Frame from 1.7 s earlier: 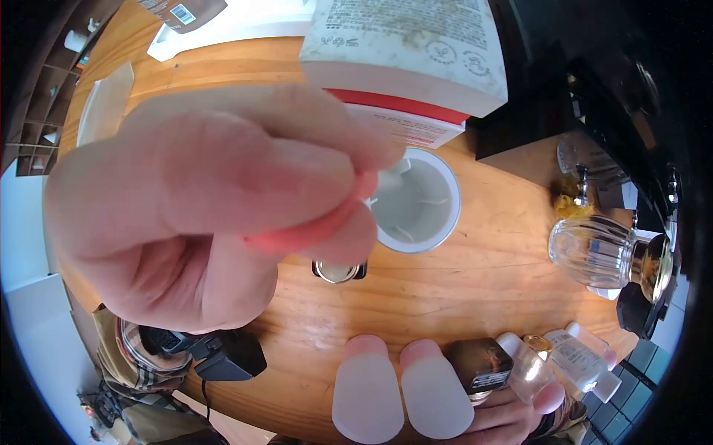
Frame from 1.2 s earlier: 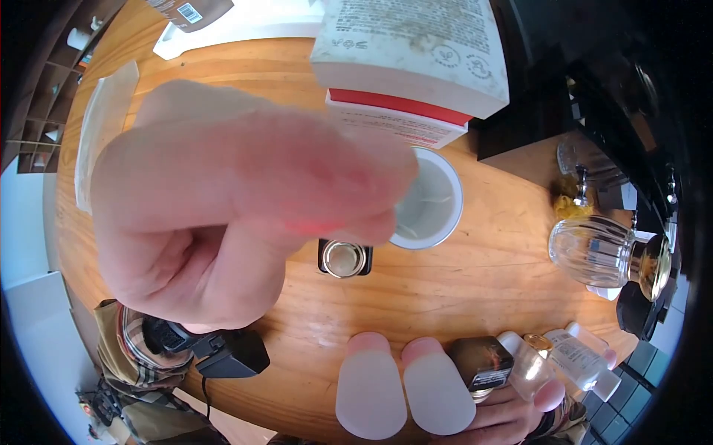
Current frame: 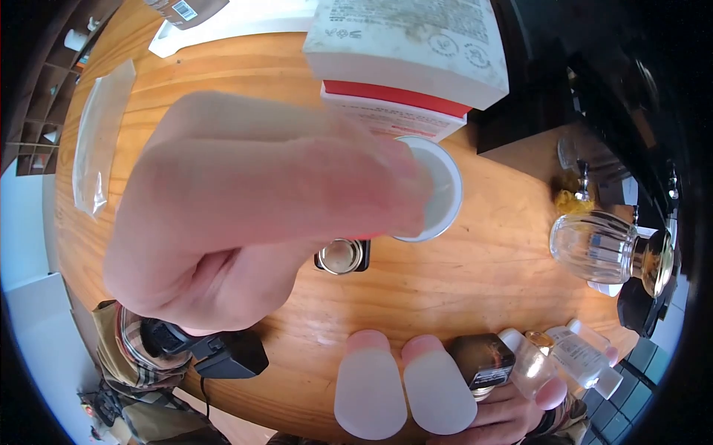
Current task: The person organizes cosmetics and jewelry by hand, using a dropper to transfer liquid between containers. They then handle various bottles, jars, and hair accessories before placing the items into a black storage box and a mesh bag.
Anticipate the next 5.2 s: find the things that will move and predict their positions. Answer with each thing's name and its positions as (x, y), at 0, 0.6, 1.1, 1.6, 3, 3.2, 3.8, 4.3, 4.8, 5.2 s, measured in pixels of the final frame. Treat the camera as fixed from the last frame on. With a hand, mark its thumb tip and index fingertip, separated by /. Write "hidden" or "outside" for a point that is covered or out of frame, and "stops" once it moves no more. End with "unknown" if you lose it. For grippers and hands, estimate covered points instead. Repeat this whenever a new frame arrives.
dropper with coral bulb: (373, 231) (375, 223) (376, 216) (375, 192) (359, 143) (381, 169) (312, 184) (271, 203) (297, 183) (291, 173)
left hand: (320, 165)/(372, 182) (355, 189)/(434, 195) (336, 166)/(378, 160) (318, 175)/(325, 150) (287, 161)/(284, 70) (278, 178)/(269, 50) (172, 219)/(192, 119) (162, 254)/(156, 184) (195, 242)/(168, 185) (196, 229)/(171, 181)
right hand: (410, 309)/(452, 284) (404, 321)/(436, 293) (403, 334)/(426, 307) (407, 351)/(423, 327) (431, 423)/(436, 411) (448, 442)/(452, 433) outside/(441, 440) outside/(435, 439) outside/(440, 443) outside/(434, 426)

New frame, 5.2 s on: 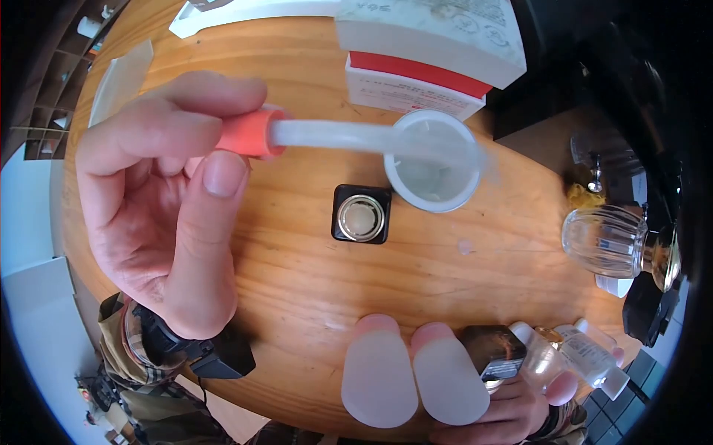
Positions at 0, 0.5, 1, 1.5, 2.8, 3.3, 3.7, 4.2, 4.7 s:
dropper with coral bulb: (317, 133) (301, 135) (333, 162) (324, 152) (298, 108) (242, 96) (226, 109) (225, 85) (232, 89)
left hand: (214, 188)/(197, 129) (194, 199)/(185, 145) (210, 213)/(206, 162) (209, 195)/(204, 159) (205, 156)/(155, 80) (179, 112)/(108, 40) (207, 104)/(119, 19) (221, 88)/(193, 21) (249, 98)/(232, 56)
right hand: outside/(438, 423) (467, 444)/(446, 407) (468, 435)/(444, 399) (469, 430)/(443, 395) (441, 439)/(438, 437) outside outside outside outside

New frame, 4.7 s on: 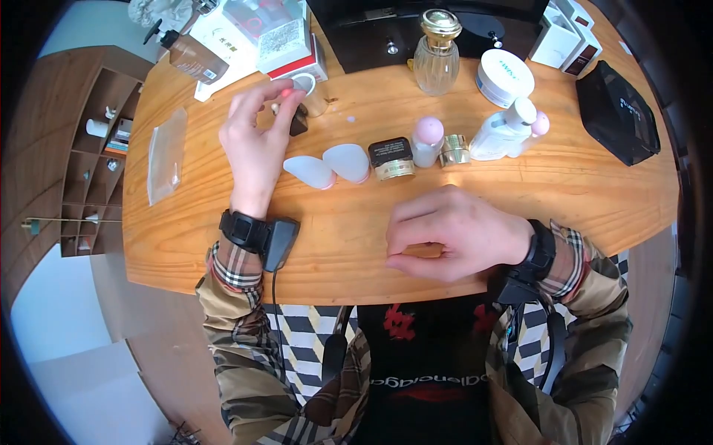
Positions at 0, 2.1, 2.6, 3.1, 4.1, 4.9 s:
dropper with coral bulb: (290, 93) (291, 97) (292, 98) (293, 97) (284, 92) (266, 67)
left hand: (296, 95)/(287, 84) (277, 95)/(276, 88) (279, 94)/(279, 87) (282, 94)/(278, 85) (292, 95)/(282, 82) (252, 93)/(233, 86)

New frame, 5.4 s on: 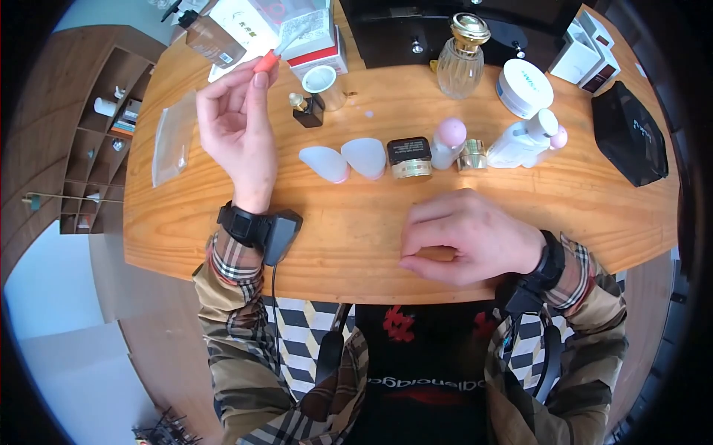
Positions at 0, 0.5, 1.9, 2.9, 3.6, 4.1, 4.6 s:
dropper with coral bulb: (276, 52) (266, 75) (623, 69) (564, 165) (583, 143) (566, 157) (471, 89)
clear bottle with white cap: (520, 141) (520, 141) (520, 141) (525, 140) (558, 133) (561, 119) (561, 119)
small bottle with round pink cap: (551, 142) (551, 142) (551, 142) (554, 145) hidden hidden (579, 128)
left hand: (262, 77)/(244, 73) (232, 126)/(194, 114) (517, 202)/(512, 153) (537, 248)/(490, 161) (562, 231)/(543, 204) (451, 154)/(436, 93) (241, 99)/(220, 81)
right hand: (412, 262)/(421, 256) (426, 234)/(416, 223) (613, 106)/(605, 78) (560, 185)/(559, 172) (579, 158)/(573, 149) (565, 169)/(566, 150) (470, 110)/(468, 94)

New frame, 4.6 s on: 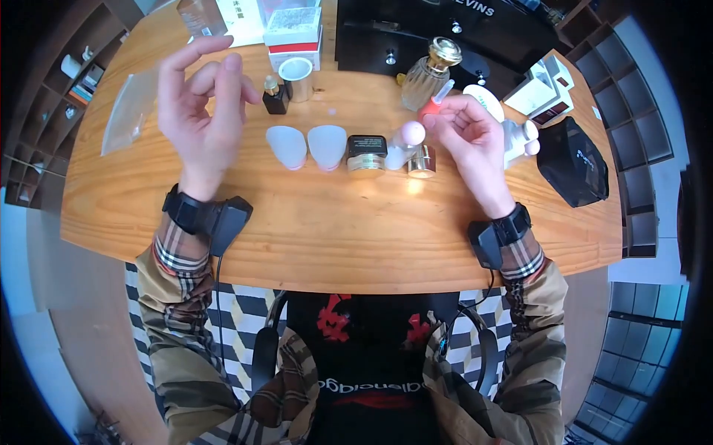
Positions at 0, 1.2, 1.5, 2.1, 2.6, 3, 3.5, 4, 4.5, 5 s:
dropper with coral bulb: (436, 102) (409, 110) (418, 107) hidden hidden hidden hidden hidden hidden hidden
left hand: (235, 63)/(221, 41) (259, 63)/(249, 45) (261, 65)/(253, 45) (250, 58)/(247, 42) (236, 52)/(232, 36) (241, 51)/(236, 34) (245, 53)/(239, 35) stops
right hand: (431, 119)/(432, 106) (411, 128)/(406, 117) (418, 125)/(413, 113) (417, 126)/(416, 110) (417, 121)/(408, 105) (409, 122)/(397, 111) (403, 124)/(397, 115) stops

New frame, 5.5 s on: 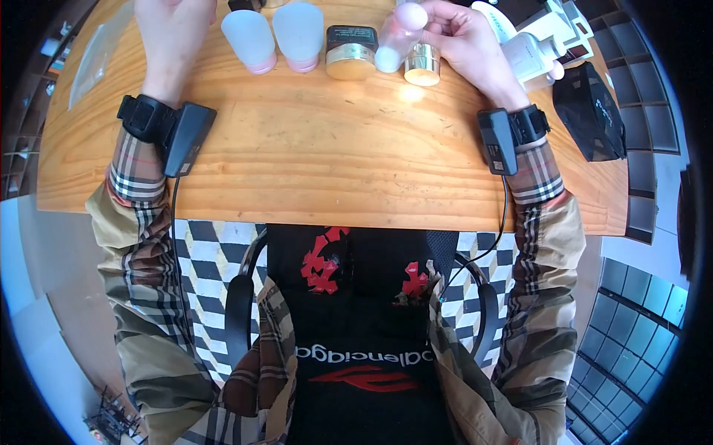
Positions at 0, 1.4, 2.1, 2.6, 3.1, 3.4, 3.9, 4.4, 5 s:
dropper with coral bulb: hidden (422, 2) outside (422, 3) outside outside outside outside (414, 1)
right hand: (406, 31)/(398, 19) (418, 20)/(418, 4) (417, 18)/(415, 5) (420, 21)/(416, 12) (423, 21)/(415, 10) (427, 15)/(410, 2) (424, 13)/(412, 4) (419, 22)/(407, 9) (415, 27)/(406, 11)

